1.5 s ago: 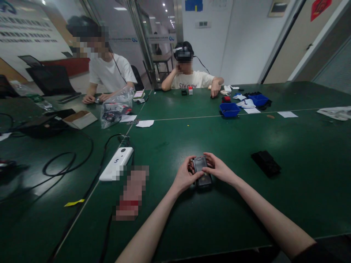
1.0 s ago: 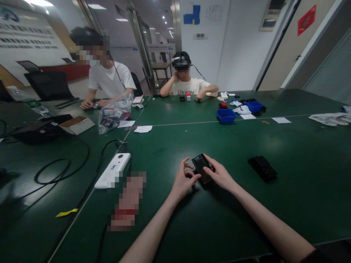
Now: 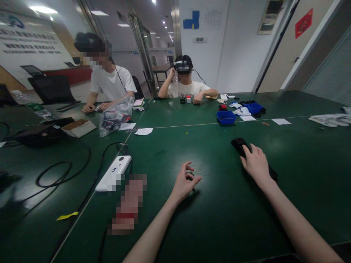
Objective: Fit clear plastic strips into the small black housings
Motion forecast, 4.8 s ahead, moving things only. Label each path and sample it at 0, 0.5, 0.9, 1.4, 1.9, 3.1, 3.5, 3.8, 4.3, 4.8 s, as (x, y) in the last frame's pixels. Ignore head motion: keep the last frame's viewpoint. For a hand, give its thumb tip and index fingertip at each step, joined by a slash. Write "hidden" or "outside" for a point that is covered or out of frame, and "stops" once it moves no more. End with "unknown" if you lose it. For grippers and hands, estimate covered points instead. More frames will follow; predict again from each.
black housing with copper parts: (271, 172) (259, 161) (208, 179) (200, 186) (201, 187) (201, 187) (201, 188) (201, 187) stops
clear plastic strip: hidden hidden (263, 171) (263, 171) (253, 165) (200, 181) stops
left hand: (200, 177)/(192, 163) (200, 177)/(193, 164) (197, 172)/(197, 167) (196, 172)/(195, 171) (197, 172)/(196, 171) (196, 173)/(194, 171) (196, 173)/(194, 171) (196, 173)/(194, 171) (193, 171)/(194, 171) (199, 177)/(194, 170)
right hand: (242, 156)/(243, 146) (253, 158)/(259, 150) (210, 167)/(204, 163) (211, 170)/(207, 166) (249, 165)/(255, 162) (199, 175)/(199, 166) (199, 174)/(199, 166) (200, 176)/(198, 168) (201, 176)/(197, 170) (203, 176)/(199, 173)

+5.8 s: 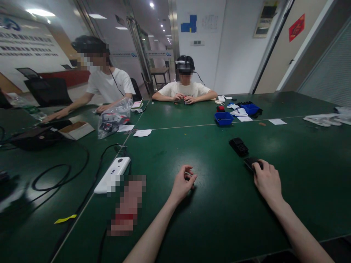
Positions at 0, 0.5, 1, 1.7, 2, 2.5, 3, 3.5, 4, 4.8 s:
black housing with yellow parts: (239, 147) (239, 147) (237, 145) (196, 171) (196, 183) stops
black housing with copper parts: (252, 164) (251, 162) (255, 164) (260, 167) stops
clear plastic strip: hidden hidden hidden (238, 148) (238, 148) (237, 147) (218, 154) (211, 158) (208, 162) (198, 177)
left hand: (197, 176)/(193, 170) (197, 176)/(194, 171) (197, 176)/(194, 171) (190, 169)/(189, 164) (191, 170)/(190, 168) (193, 172)/(193, 171) stops
right hand: (255, 172)/(251, 165) (248, 167)/(249, 162) (236, 149)/(241, 139) (204, 166)/(198, 163) (205, 170)/(199, 168) (226, 156)/(231, 149) (215, 163)/(213, 157) (214, 166)/(209, 160) (210, 167)/(207, 160) (197, 179)/(199, 163)

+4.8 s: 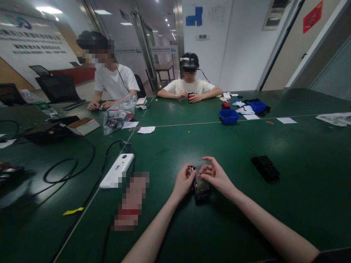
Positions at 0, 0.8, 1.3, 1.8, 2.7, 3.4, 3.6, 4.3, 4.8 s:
black housing with yellow parts: (201, 183) (202, 184) (203, 184) (202, 182) (200, 175) (235, 148) (237, 147) (244, 146) (244, 146)
black housing with copper parts: (266, 168) (266, 168) (266, 168) (266, 168) (266, 168) (266, 168) (266, 168) (266, 168) (240, 159)
right hand: (200, 177)/(202, 161) (201, 181)/(200, 165) (202, 182)/(200, 167) (202, 177)/(200, 164) (201, 180)/(198, 160) (238, 153)/(234, 149) (241, 151)/(236, 147) (256, 158)/(263, 148) (237, 154)/(238, 146)

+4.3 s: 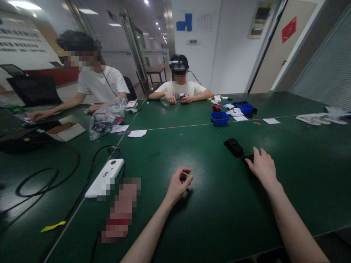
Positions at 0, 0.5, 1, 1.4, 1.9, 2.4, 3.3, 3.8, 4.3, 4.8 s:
black housing with copper parts: (250, 160) (229, 159) (194, 187) (196, 186) (195, 187) (195, 189) (196, 188) (196, 186) (194, 184) (223, 165)
clear plastic strip: hidden hidden (253, 168) (238, 171) (216, 175) (195, 182) (196, 184) (196, 183) (194, 182) (223, 163)
right hand: (245, 157)/(252, 148) (228, 155)/(229, 146) (200, 177)/(196, 173) (239, 162)/(244, 157) (212, 165)/(205, 165) (193, 175)/(194, 167) (195, 176)/(191, 170) (196, 176)/(193, 168) (197, 182)/(192, 169) (223, 168)/(222, 153)

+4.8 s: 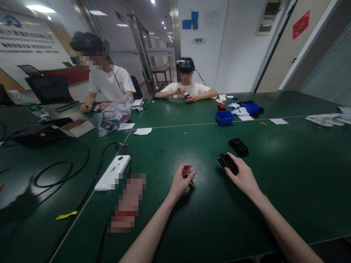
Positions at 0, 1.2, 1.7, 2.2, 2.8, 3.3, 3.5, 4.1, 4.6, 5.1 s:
black housing with yellow parts: (239, 146) (239, 146) (235, 146) (208, 160) (195, 181) (197, 184) stops
black housing with copper parts: (227, 164) (251, 159) (261, 167) stops
clear plastic strip: hidden hidden hidden (240, 149) (240, 149) (239, 148) (239, 148) (221, 156) (218, 158) (216, 170)
right hand: (227, 168)/(226, 153) (244, 160)/(246, 153) (238, 148)/(242, 140) (210, 162)/(209, 152) (200, 174)/(197, 180) (223, 157)/(230, 147) (224, 157)/(233, 148) (220, 160)/(219, 155) (219, 161)/(217, 155) (215, 162)/(210, 157)

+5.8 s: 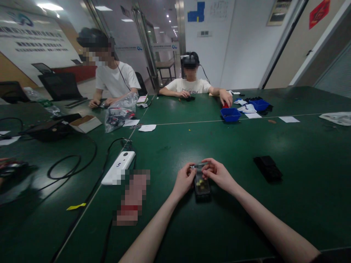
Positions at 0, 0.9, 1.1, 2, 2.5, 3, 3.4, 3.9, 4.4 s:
black housing with yellow parts: (202, 183) (202, 182) (201, 181) (241, 141) (242, 144) (245, 144) stops
black housing with copper parts: (268, 168) (268, 168) (268, 168) (268, 168) (268, 168) (268, 168) (262, 161) (208, 175) (205, 185)
left hand: (197, 169)/(198, 167) (200, 172)/(198, 167) (198, 171)/(196, 166) (196, 167)/(191, 160) (196, 167)/(191, 160) (197, 168)/(192, 161) (197, 168)/(193, 160) (197, 167)/(198, 163) (199, 170)/(197, 170)
right hand: (202, 172)/(201, 164) (204, 173)/(203, 163) (203, 172)/(200, 170) (242, 146)/(239, 136) (244, 147)/(240, 143) (244, 156)/(244, 147) (259, 159)/(263, 152) (210, 164)/(205, 159) (218, 164)/(214, 161)

